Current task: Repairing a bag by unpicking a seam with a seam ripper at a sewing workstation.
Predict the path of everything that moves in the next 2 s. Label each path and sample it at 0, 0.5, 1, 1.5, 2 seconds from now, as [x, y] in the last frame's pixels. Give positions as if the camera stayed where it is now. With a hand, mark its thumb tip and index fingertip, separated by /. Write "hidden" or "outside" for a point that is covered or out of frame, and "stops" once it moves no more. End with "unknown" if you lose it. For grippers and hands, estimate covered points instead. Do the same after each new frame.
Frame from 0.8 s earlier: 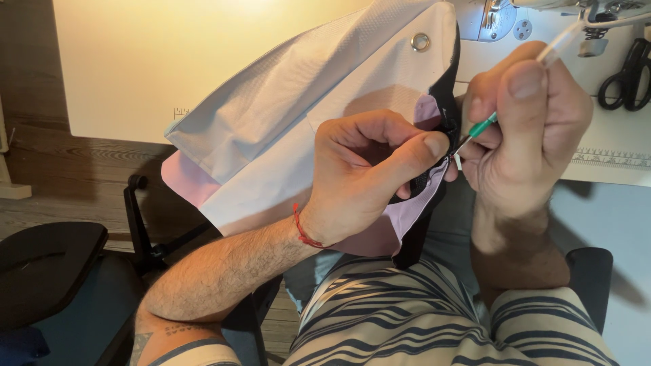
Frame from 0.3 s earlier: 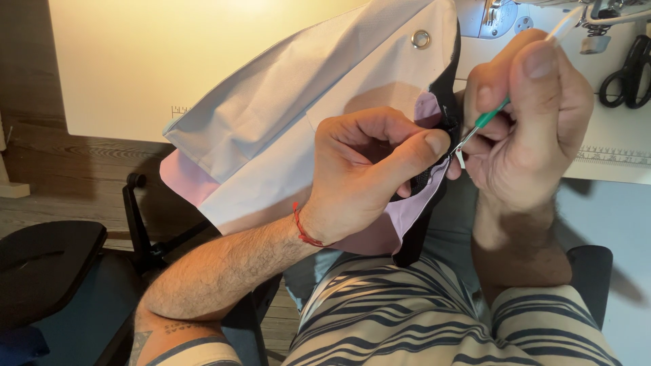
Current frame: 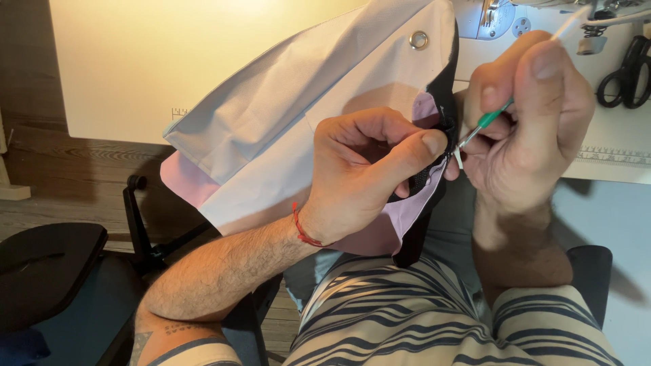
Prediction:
green seam ripper with clear cap: [516, 97] [522, 101] [528, 102] [515, 108] [513, 115]
right hand: [546, 61]/[493, 113] [555, 85]/[504, 113] [552, 88]/[499, 115] [534, 103]/[492, 118] [530, 112]/[490, 124]

